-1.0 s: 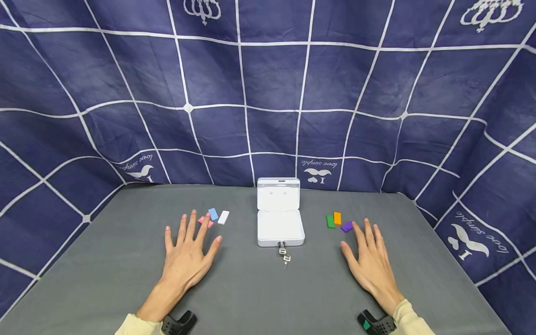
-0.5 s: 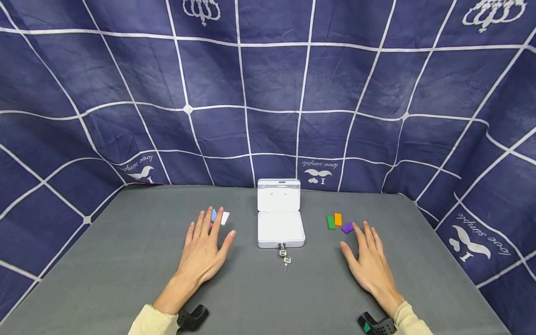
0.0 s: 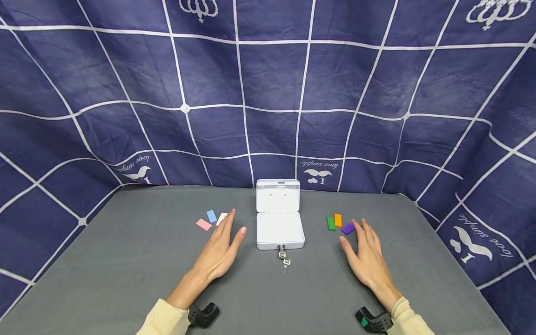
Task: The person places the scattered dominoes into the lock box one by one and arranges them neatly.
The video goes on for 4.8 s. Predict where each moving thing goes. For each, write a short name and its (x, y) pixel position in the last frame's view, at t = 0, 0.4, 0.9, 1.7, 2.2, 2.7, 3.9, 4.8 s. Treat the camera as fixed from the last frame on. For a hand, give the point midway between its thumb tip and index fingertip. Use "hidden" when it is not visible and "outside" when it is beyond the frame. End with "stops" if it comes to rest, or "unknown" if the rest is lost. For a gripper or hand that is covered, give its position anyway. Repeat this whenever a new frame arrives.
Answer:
left hand: (235, 222) (245, 222) (254, 225) (263, 225) stops

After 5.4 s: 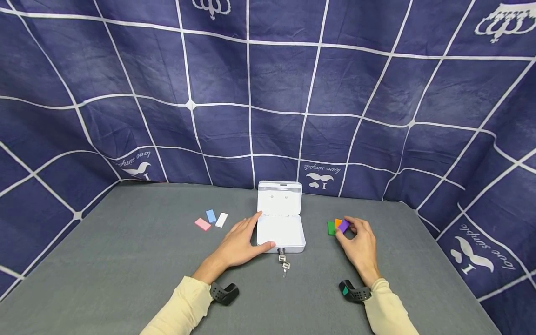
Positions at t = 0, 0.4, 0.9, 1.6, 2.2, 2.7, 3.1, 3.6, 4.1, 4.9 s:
purple domino: (344, 225) (337, 223) (328, 217) (307, 212) (290, 216) (274, 221) (267, 225) (263, 233) stops
right hand: (341, 226) (335, 223) (324, 218) (302, 214) (285, 218) (267, 223) (260, 228) (256, 236) (257, 238) (260, 235)

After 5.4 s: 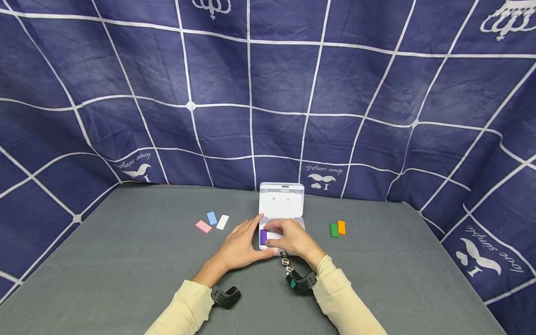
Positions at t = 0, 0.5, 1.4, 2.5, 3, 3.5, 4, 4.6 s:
right hand: (262, 238) (261, 238) (264, 237) (280, 226) (294, 218) (304, 215) (317, 213) (325, 217)

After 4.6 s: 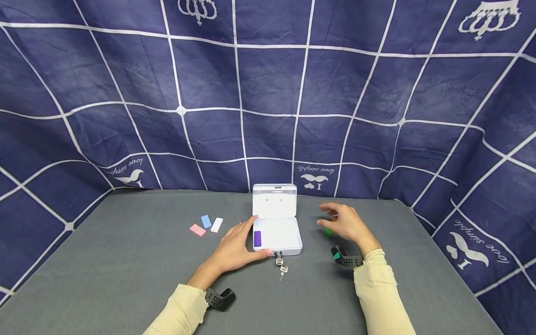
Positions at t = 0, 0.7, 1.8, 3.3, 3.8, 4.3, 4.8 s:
green domino: (327, 231) (327, 227) (326, 228) (322, 223) (319, 219) (315, 217) (309, 217)
right hand: (317, 217) (322, 225) (323, 233) (318, 225) (315, 221) (311, 219) (305, 218)

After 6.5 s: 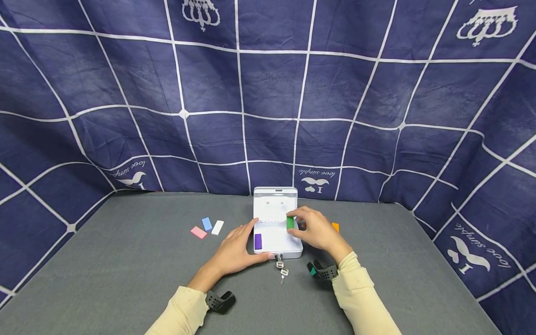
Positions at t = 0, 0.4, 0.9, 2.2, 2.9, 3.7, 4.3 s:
green domino: (290, 222) (285, 224) (281, 227) (270, 239) (267, 240) stops
right hand: (285, 226) (281, 228) (276, 231) (265, 243) (262, 245) (261, 243) (263, 240)

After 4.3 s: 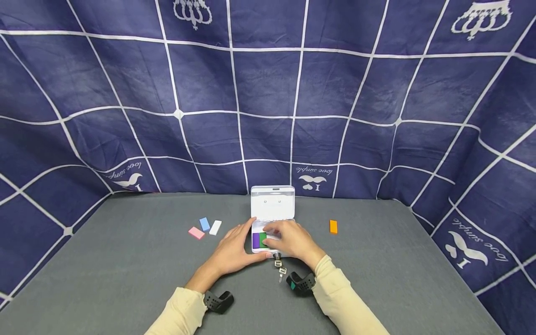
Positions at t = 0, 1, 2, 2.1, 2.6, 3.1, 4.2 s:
right hand: (260, 239) (269, 230) (282, 222) (284, 222) (289, 220) (293, 221) (300, 221)

